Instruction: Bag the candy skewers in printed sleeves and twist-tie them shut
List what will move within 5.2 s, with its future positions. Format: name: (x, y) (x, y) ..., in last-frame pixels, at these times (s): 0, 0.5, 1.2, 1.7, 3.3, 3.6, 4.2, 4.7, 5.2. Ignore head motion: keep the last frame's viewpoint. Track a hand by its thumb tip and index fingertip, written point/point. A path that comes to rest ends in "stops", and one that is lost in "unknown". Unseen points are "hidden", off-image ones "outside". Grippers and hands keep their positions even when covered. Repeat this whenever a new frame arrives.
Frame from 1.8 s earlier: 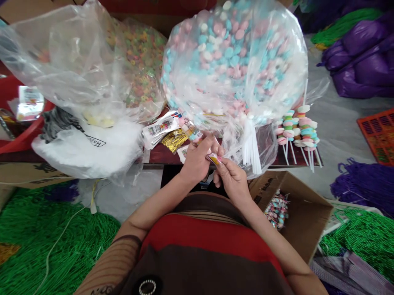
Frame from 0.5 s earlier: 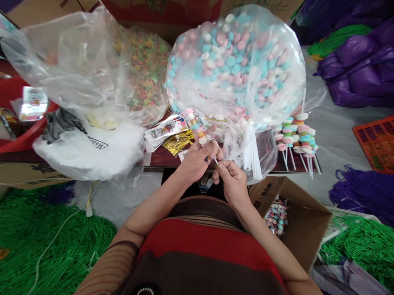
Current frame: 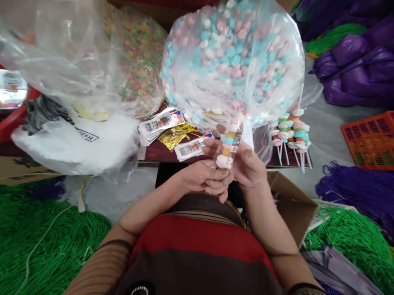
candy skewer in printed sleeve: (230, 143) (244, 144) (148, 105) (146, 103) (194, 112) (206, 122) (201, 114) (203, 114) (201, 133)
gold twist tie: hidden hidden hidden hidden (191, 133) (196, 141) (195, 134) (199, 136) (200, 139)
left hand: (231, 170)/(223, 184) (228, 158)/(224, 170) (152, 117)/(158, 130) (150, 115)/(156, 128) (190, 124)/(186, 138) (196, 133)/(194, 147) (193, 126)/(193, 142) (200, 134)/(197, 138) (197, 142)/(207, 169)
right hand: (248, 151)/(221, 138) (234, 153)/(230, 140) (191, 132)/(190, 132) (194, 124)/(193, 130) (192, 133)/(193, 136) (193, 136)/(195, 135) (196, 134)/(195, 140) (201, 136)/(198, 138) (214, 122)/(208, 127)

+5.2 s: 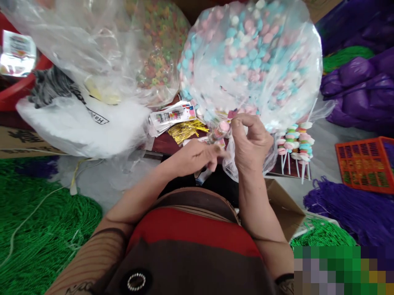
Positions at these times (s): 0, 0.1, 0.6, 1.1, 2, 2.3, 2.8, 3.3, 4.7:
candy skewer in printed sleeve: (220, 130) (216, 127) (212, 119) (285, 186) hidden hidden hidden hidden hidden
clear printed sleeve: (197, 144) (197, 144) (206, 144) (212, 144) (216, 141) (217, 143) (220, 142) (221, 142) hidden
left hand: (223, 139)/(220, 167) (201, 113)/(218, 147) (218, 126)/(215, 144) (215, 149)/(221, 147) (220, 142)/(217, 141) (217, 144)/(211, 147) (221, 144)/(209, 151) (223, 148)/(215, 153) unknown
right hand: (233, 121)/(225, 126) (226, 127)/(220, 131) (221, 136)/(219, 140) (295, 179)/(292, 178) (242, 144)/(237, 144) (232, 143)/(233, 141) (233, 145)/(230, 147) (242, 142)/(235, 150) (286, 163)/(283, 161)

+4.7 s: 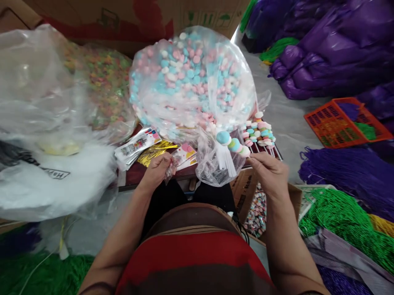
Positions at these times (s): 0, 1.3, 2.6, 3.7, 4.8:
clear printed sleeve: hidden (180, 175) (181, 170) (140, 131) (143, 140)
pastel candy skewer: (234, 145) (222, 165) (214, 168) (190, 154) (187, 158)
right hand: (246, 158)/(244, 156) (241, 166)/(238, 166) (236, 168)/(233, 169) (209, 168)/(203, 168) (209, 167)/(207, 169)

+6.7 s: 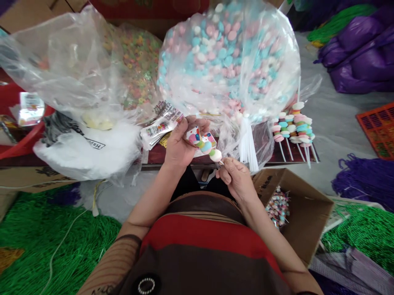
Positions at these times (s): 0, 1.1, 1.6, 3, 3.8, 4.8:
clear printed sleeve: (173, 120) (184, 118) (175, 121) (178, 130) (177, 130) (185, 118)
pastel candy skewer: (207, 147) (209, 145) (215, 144) (208, 153) (211, 149) (211, 146)
left hand: (184, 112)/(193, 118) (207, 123)/(207, 117) (187, 113)/(189, 115) (189, 117)/(184, 127) (191, 117)/(187, 123) (193, 118)/(197, 126)
right hand: (226, 158)/(220, 166) (219, 159)/(219, 159) (226, 157)/(225, 156) (223, 166)/(219, 171) (227, 163)/(221, 168) (224, 159)/(220, 159)

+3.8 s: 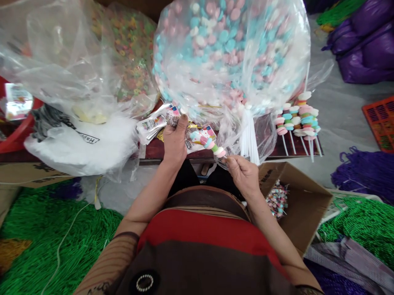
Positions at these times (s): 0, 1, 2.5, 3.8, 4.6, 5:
clear printed sleeve: (174, 123) (182, 110) (174, 100) (169, 118) (171, 117) (162, 116)
pastel candy skewer: (210, 143) (210, 139) (204, 136) (209, 137) (204, 137) (200, 140)
left hand: (188, 108)/(184, 116) (190, 110)/(195, 119) (201, 114)/(207, 127) (181, 107)/(178, 114) (183, 109)/(179, 116) (161, 104)/(163, 108)
right hand: (227, 158)/(220, 163) (224, 153)/(220, 153) (217, 159)/(210, 164) (232, 153)/(225, 156) (226, 152)/(223, 158) (224, 154)/(222, 155)

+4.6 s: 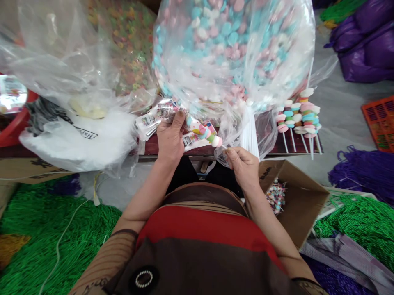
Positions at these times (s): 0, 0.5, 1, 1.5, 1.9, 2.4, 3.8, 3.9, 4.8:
clear printed sleeve: (171, 112) (162, 111) (179, 124) (179, 124) (176, 125) (187, 128) (194, 129) (192, 129) (182, 122)
pastel candy skewer: (205, 133) (201, 136) (202, 137) (202, 133) (193, 136) (201, 135) (204, 139) (204, 139) (201, 134)
left hand: (184, 104)/(180, 111) (161, 98)/(163, 102) (194, 117)/(195, 122) (197, 115)/(192, 125) (182, 113)/(191, 120) (194, 122)/(203, 124) (205, 123)/(205, 129) (203, 122)/(205, 127) (191, 109)/(196, 125)
right hand: (227, 148)/(223, 155) (224, 151)/(222, 151) (223, 151)/(219, 153) (214, 150)/(210, 133) (196, 149)/(193, 138) (197, 139)/(197, 127) (195, 140)/(199, 133) (197, 140)/(198, 131) (201, 143)/(199, 142)

